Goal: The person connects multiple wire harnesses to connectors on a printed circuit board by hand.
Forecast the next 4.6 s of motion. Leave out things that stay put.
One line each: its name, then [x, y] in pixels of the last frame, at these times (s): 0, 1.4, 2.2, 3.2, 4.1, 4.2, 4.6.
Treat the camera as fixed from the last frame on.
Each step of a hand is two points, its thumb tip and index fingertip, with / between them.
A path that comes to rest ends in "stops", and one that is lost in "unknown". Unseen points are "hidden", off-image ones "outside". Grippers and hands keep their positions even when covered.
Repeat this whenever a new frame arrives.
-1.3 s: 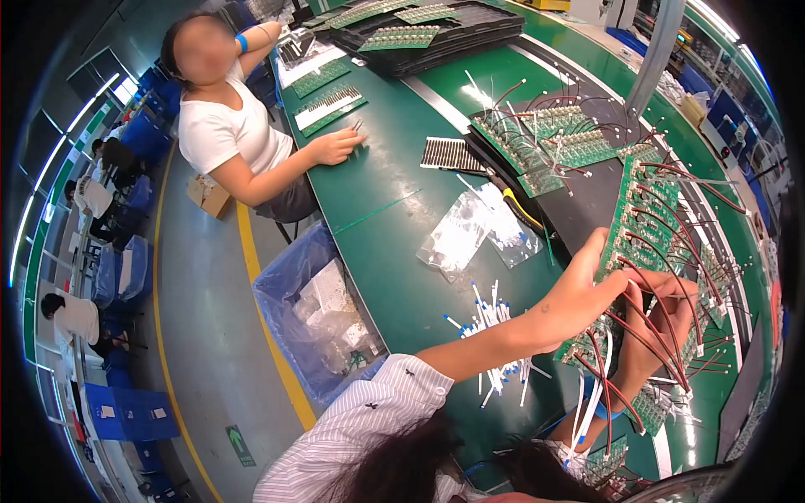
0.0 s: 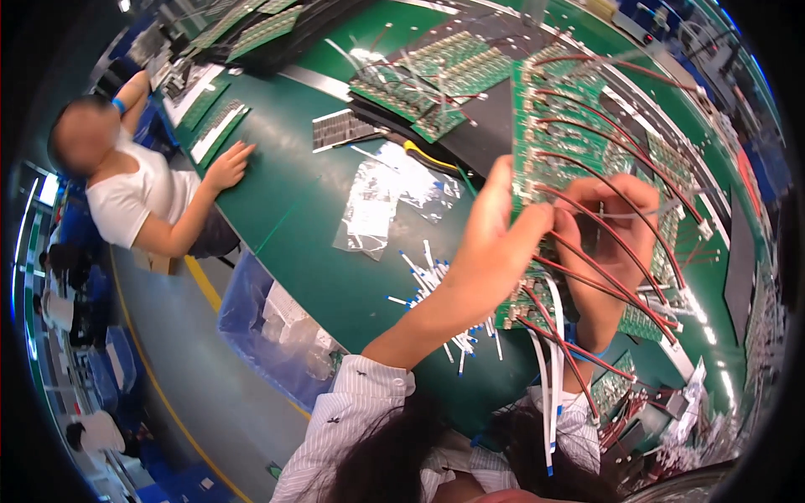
green circuit board with red and black wires: [553, 195] [564, 170] [556, 165] [568, 175] [564, 173] [564, 175] [552, 171]
white ribbon cable with blue tips: [635, 214] hidden [579, 240] [610, 290] [603, 297] [604, 299] [581, 293]
left hand: [549, 207]/[547, 153] [552, 240]/[547, 168] [543, 239]/[536, 160] [553, 233]/[551, 167] [545, 227]/[546, 186] [544, 228]/[545, 188] [542, 224]/[538, 189]
right hand: [558, 214]/[594, 183] [558, 250]/[581, 224] [570, 227]/[587, 217] [570, 230]/[584, 215] [542, 236]/[569, 219] [541, 236]/[570, 218] [528, 251]/[553, 218]

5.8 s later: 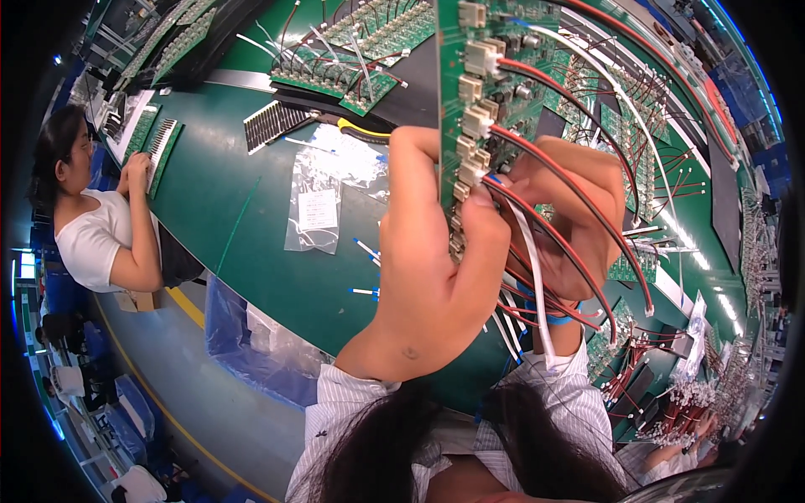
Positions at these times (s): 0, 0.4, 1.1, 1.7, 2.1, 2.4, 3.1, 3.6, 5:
green circuit board with red and black wires: [488, 126] [484, 129] [470, 136] [491, 148] [460, 111] [370, 116] [333, 305] [346, 320] [405, 319]
white ribbon cable with blue tips: [535, 258] [548, 258] [524, 261] [557, 280] [549, 190] [605, 117] [470, 242] hidden hidden
left hand: [480, 189]/[466, 154] [482, 194]/[464, 158] [468, 204]/[455, 155] [481, 208]/[464, 164] [444, 155]/[433, 109] [300, 113]/[324, 92] [309, 321]/[309, 283] [323, 335]/[323, 298] [342, 343]/[380, 290]
right hand: [470, 204]/[515, 179] [482, 229]/[505, 171] [464, 225]/[502, 200] [470, 212]/[499, 188] [499, 160]/[514, 141] [553, 120]/[558, 106] [474, 282]/[483, 260] [419, 239]/[421, 230] [489, 282]/[486, 270]

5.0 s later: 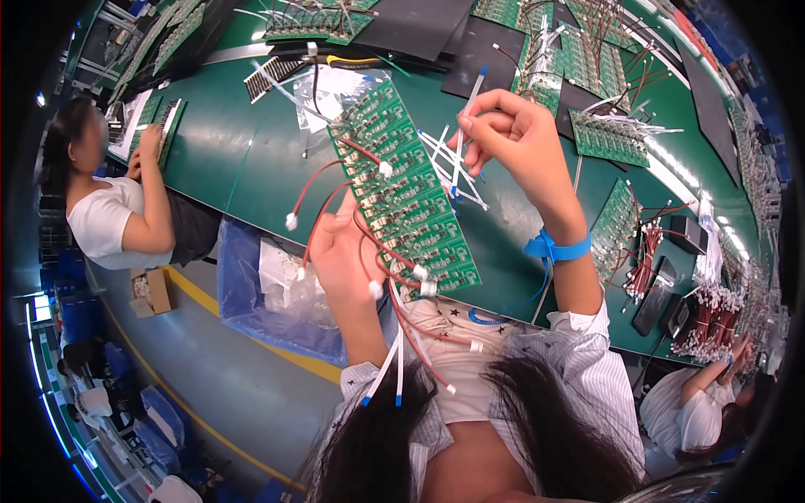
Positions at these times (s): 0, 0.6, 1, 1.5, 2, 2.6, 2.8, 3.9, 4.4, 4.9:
green circuit board with red and black wires: [402, 191] [425, 201] [436, 203] [435, 211] [416, 210] [408, 217] [433, 206] [434, 208] [405, 185] [404, 44]
white ribbon cable with blue tips: [463, 128] [512, 141] [507, 139] [502, 149] [498, 158] [498, 158] [498, 158] [513, 135] [518, 105] [465, 22]
left hand: [343, 217]/[377, 172] [358, 222]/[407, 167] [371, 217]/[419, 177] [375, 233]/[411, 177] [350, 237]/[398, 181] [330, 241]/[383, 179] [348, 229]/[399, 174] [380, 209]/[414, 179] [343, 191]/[374, 163] [328, 28]/outside
right hand: [467, 120]/[464, 118] [497, 149]/[471, 138] [490, 161]/[465, 149] [509, 152]/[494, 135] outside/[536, 498] outside [627, 436]/[609, 451] [495, 181]/[488, 188] [506, 138]/[498, 147] [460, 25]/[466, 14]

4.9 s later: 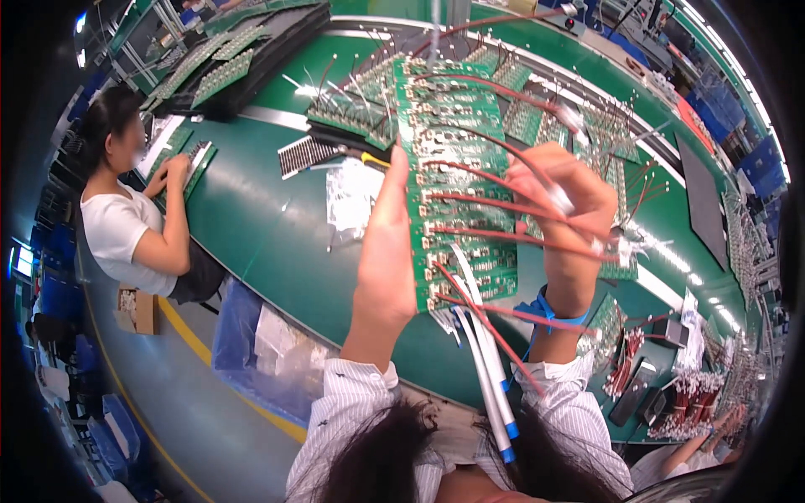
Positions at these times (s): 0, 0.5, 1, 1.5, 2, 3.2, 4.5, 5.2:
green circuit board with red and black wires: [455, 189] [426, 161] [430, 154] [409, 147] [414, 147] [414, 142] [413, 136] [415, 132]
white ribbon cable with blue tips: [509, 175] [473, 98] [473, 97] [457, 126] [453, 124] [460, 104] [461, 107] [472, 109]
left hand: [391, 155]/[457, 137] [380, 129]/[430, 109] [382, 131]/[438, 122] [373, 129]/[445, 132] [372, 133]/[439, 133] [372, 123]/[437, 121] [381, 120]/[434, 122] [376, 111]/[435, 116]
right hand: [509, 189]/[516, 179] [437, 158]/[446, 149] [440, 165]/[444, 148] [446, 167]/[458, 163] [437, 164]/[448, 159] [436, 175]/[448, 161] [442, 185]/[446, 160] [446, 175]/[445, 156]

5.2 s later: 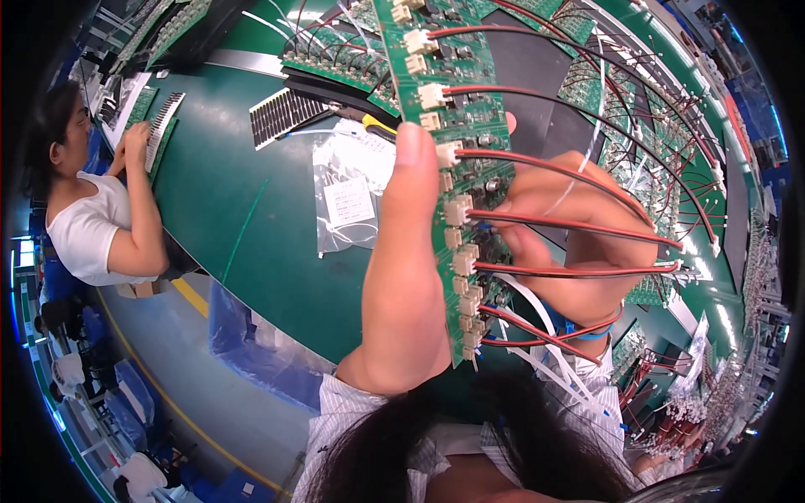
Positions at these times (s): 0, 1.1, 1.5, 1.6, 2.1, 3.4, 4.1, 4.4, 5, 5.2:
green circuit board with red and black wires: [462, 163] [464, 166] [441, 170] [454, 166] [448, 166] [435, 171] [372, 183] [427, 170] [446, 156] [445, 163]
white ribbon cable with blue tips: [591, 145] [570, 135] [493, 125] [493, 126] [490, 148] [482, 156] [433, 163] [487, 155] [510, 127] [545, 128]
left hand: [377, 118]/[499, 117] [394, 127]/[501, 134] [373, 127]/[483, 122] [369, 122]/[486, 121] [346, 142]/[471, 128] [332, 153]/[469, 118] [317, 149]/[468, 142] [324, 143]/[506, 137] [348, 131]/[481, 125] [356, 132]/[489, 122]
right hand: [504, 234]/[511, 210] [503, 217]/[512, 197] [482, 211]/[495, 196] [484, 215]/[497, 198] [490, 215]/[487, 209] [477, 231]/[479, 213] [451, 237]/[457, 212] [468, 236]/[477, 213] [471, 224]/[482, 205] [481, 227]/[499, 209]

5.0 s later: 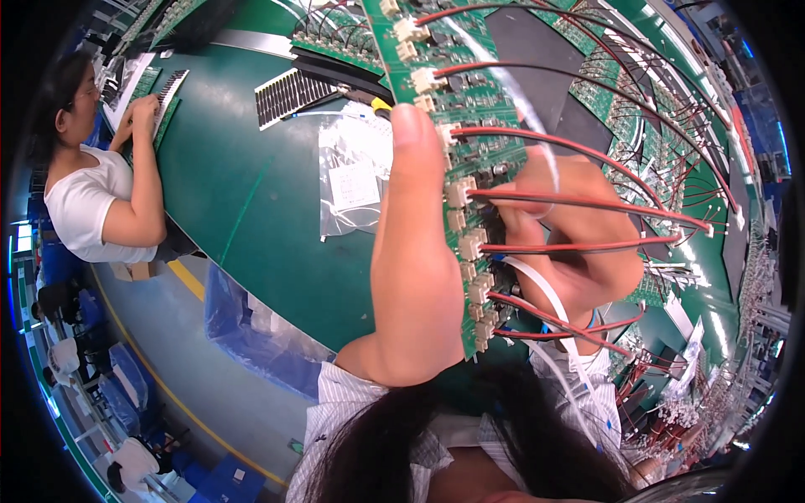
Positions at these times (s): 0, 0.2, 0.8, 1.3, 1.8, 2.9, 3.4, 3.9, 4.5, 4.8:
green circuit board with red and black wires: [465, 145] [465, 152] [468, 153] [359, 157] [206, 174] [221, 187] [221, 196] [211, 203] [219, 190] [223, 185]
white ribbon cable with blue tips: [531, 119] [567, 124] [609, 135] [567, 60] [511, 272] hidden hidden hidden hidden hidden
white ribbon cable with blue tips: hidden hidden hidden hidden hidden hidden hidden [454, 238] [507, 255] [504, 273]
left hand: [364, 112]/[501, 116] [374, 113]/[509, 113] [387, 111]/[511, 108] [261, 124]/[370, 62] [125, 188]/[173, 112] [125, 192]/[188, 96] [119, 197]/[195, 97] [113, 205]/[184, 103] [121, 194]/[196, 100] [132, 178]/[206, 84]
right hand: [484, 217]/[499, 197] [496, 220]/[516, 203] [521, 213]/[547, 193] [536, 153]/[540, 127] [504, 245]/[500, 234] [467, 259]/[478, 252] [449, 254]/[457, 248] [464, 266]/[462, 256] [487, 288]/[489, 280] [513, 294]/[513, 283]

